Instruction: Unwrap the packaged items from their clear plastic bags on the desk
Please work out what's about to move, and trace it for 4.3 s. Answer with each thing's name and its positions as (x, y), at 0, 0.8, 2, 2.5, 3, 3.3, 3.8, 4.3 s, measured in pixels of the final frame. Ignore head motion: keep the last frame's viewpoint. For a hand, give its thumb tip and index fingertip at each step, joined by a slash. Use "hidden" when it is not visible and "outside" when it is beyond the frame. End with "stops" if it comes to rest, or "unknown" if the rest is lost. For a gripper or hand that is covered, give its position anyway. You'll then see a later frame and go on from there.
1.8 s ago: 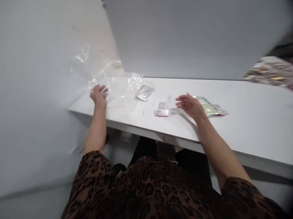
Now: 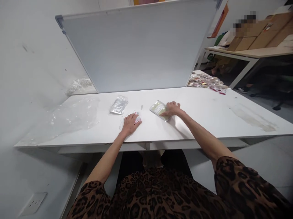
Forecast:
large green and silver foil pouches: (161, 110) (187, 102) (230, 103) (194, 79) stops
stack of red and white packets: (179, 112) (179, 112) (179, 112) (179, 112) (177, 112) (177, 112) (175, 116) (187, 115)
right hand: (159, 116)/(166, 108) (190, 104)/(189, 102) (227, 107)/(232, 100) (196, 85)/(196, 83) (173, 112)/(178, 111) (174, 116)/(178, 111) (175, 121)/(177, 116) (187, 116)/(188, 116)

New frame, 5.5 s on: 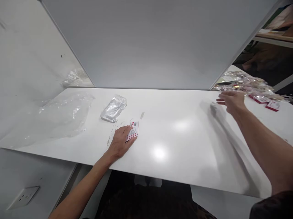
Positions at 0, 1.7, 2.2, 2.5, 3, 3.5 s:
stack of red and white packets: (133, 130) (147, 132) (225, 133) (239, 93) (222, 85) (222, 85)
left hand: (134, 137)/(134, 129) (152, 119)/(148, 116) (172, 125)/(167, 118) (170, 125)/(167, 119) (170, 127)/(170, 122) (130, 113)/(128, 106)
right hand: (218, 96)/(221, 94) (147, 139)/(148, 131) (217, 128)/(222, 132) (234, 94)/(240, 92) (214, 111)/(218, 107) (180, 136)/(181, 131)

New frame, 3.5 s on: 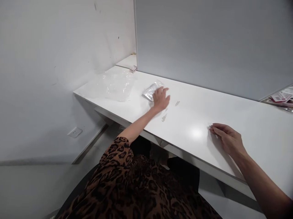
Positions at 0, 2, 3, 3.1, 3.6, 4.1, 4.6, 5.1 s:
smaller clear plastic bag: (153, 91) (189, 107) (185, 111) (186, 111) (190, 115) (191, 103) (182, 113) (183, 118)
small green and silver foil pouches: (152, 92) (186, 103) (185, 102) (184, 103) (187, 103) (192, 99) (182, 109) (184, 111)
gold sachets: hidden (189, 100) (186, 101) (187, 101) (190, 104) (195, 99) (185, 110) (187, 110)
left hand: (168, 97)/(168, 90) (187, 100)/(184, 101) (177, 95)/(182, 98) (180, 95)/(185, 99) (184, 95)/(187, 98) unknown
right hand: (211, 128)/(214, 125) (198, 102)/(197, 106) (197, 104)/(194, 101) (187, 108)/(188, 102) (193, 105)/(192, 105) (190, 106)/(186, 103) (192, 104)/(192, 108) (196, 103)/(195, 110)

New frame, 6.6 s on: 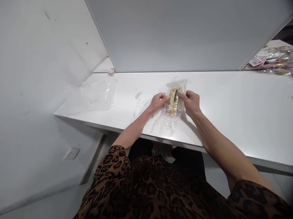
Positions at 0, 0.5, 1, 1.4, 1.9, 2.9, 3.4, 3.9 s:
smaller clear plastic bag: (171, 108) (169, 104) (169, 108) (172, 112) (168, 106) (170, 112) (164, 110) (162, 113)
small green and silver foil pouches: (176, 99) (175, 96) (181, 104) (179, 107) (191, 111) (195, 111) stops
gold sachets: (174, 100) (177, 97) (180, 105) (182, 112) (184, 121) (185, 112) (178, 109) hidden
left hand: (171, 96)/(165, 98) (159, 87)/(163, 89) (165, 88)/(165, 92) (176, 89)/(172, 84) (157, 74)/(156, 81) (158, 86)/(155, 93) (155, 90)/(152, 94) (146, 93)/(144, 96)
right hand: (178, 92)/(181, 98) (182, 85)/(182, 93) (177, 95)/(177, 100) (170, 107)/(173, 98) (191, 108)/(194, 103) (209, 110)/(212, 104) (181, 117)/(182, 113) unknown

